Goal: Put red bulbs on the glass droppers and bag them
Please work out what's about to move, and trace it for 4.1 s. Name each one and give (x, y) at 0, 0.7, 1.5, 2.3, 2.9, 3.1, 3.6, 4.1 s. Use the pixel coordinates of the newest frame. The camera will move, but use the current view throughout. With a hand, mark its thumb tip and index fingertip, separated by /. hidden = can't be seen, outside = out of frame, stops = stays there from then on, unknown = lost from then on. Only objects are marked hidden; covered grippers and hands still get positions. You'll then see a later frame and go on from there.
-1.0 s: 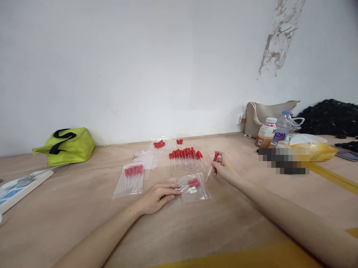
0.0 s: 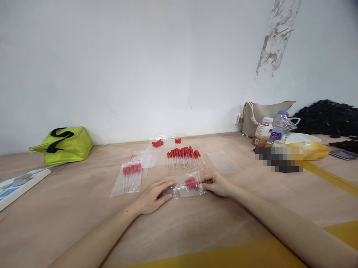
glass dropper with red bulb: hidden (205, 158) (209, 170) (204, 176) (195, 183) (188, 184) hidden hidden
glass dropper with red bulb: hidden hidden hidden hidden hidden hidden (199, 157) (207, 158)
left hand: (171, 195)/(177, 182) (170, 196)/(179, 188) (171, 196)/(180, 188) (171, 196)/(180, 188) (170, 196)/(180, 186) (170, 195)/(180, 187) (170, 196)/(181, 193) (170, 196)/(180, 191)
right hand: (199, 187)/(197, 188) (204, 157)/(205, 155) (208, 168)/(213, 156) (205, 172)/(210, 166) (199, 185)/(200, 181) (199, 185)/(197, 178) (198, 154)/(200, 156) (205, 147)/(205, 152)

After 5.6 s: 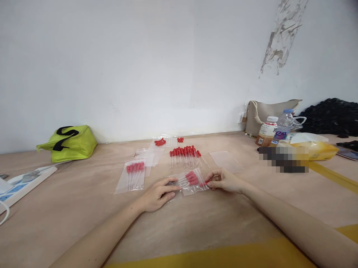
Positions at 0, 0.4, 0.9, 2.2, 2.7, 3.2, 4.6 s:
clear zip bag: (191, 182) (188, 183) (192, 189) (167, 198) (146, 187) (129, 179) (130, 179)
clear zip bag: (225, 161) (225, 161) (225, 161) (225, 161) (224, 162) hidden (185, 192)
glass dropper with red bulb: (196, 186) (188, 187) hidden hidden hidden hidden hidden
left hand: (174, 194)/(183, 189) (173, 193)/(183, 187) (174, 195)/(184, 188) (172, 187)/(173, 171) unknown
right hand: (207, 186)/(207, 183) (199, 185)/(200, 171) (202, 189)/(202, 176) (177, 178)/(177, 175) (232, 161)/(237, 159) unknown

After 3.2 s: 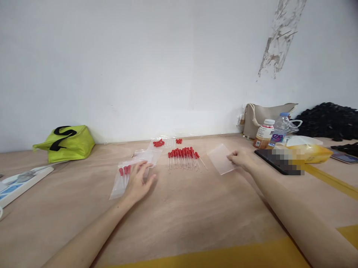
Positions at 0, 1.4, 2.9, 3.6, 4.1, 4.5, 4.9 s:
glass dropper with red bulb: hidden (206, 155) (210, 179) (209, 162) (210, 175) stops
left hand: (153, 174)/(152, 166) (172, 202)/(182, 192) (177, 202)/(186, 188) unknown

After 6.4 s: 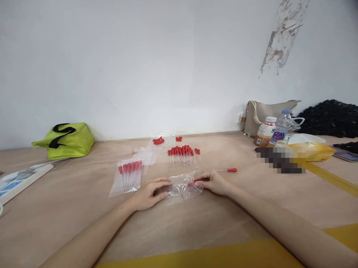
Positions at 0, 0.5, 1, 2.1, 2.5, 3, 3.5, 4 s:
glass dropper with red bulb: (225, 170) (225, 170) (224, 171) (192, 181) (184, 183) hidden hidden hidden
glass dropper with red bulb: hidden hidden (199, 157) (199, 157) (199, 157) (199, 157) (203, 161) (208, 166)
right hand: (195, 184)/(193, 185) (197, 181)/(194, 172) (229, 173)/(230, 169) (203, 180)/(199, 178) (198, 180)/(197, 177) (202, 155)/(204, 153) unknown

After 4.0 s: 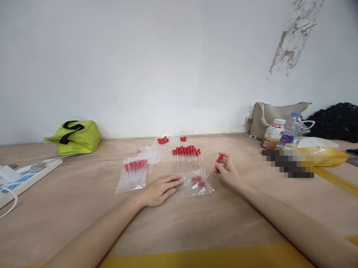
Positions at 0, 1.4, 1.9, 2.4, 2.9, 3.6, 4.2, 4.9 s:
glass dropper with red bulb: (214, 167) (197, 179) (192, 179) hidden hidden hidden hidden hidden
glass dropper with red bulb: hidden hidden hidden (201, 157) (203, 154) (215, 167) (210, 170) (196, 174)
right hand: (215, 162)/(220, 155) (204, 178)/(206, 177) (199, 176)/(204, 172) (207, 165)/(207, 163) (201, 153)/(202, 147) (215, 163)/(220, 156) (214, 164)/(217, 163) (204, 178)/(200, 169)

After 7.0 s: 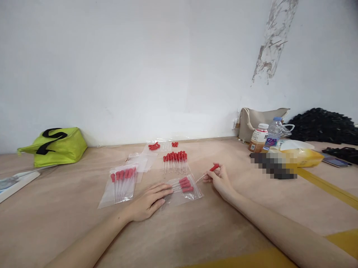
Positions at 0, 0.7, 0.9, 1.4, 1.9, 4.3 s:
glass dropper with red bulb: (207, 173) (206, 176) (195, 183) (186, 190) hidden hidden
right hand: (207, 170)/(214, 165) (205, 174)/(212, 168) (201, 180)/(203, 177) (198, 192)/(196, 182) (194, 183)/(198, 184) unknown

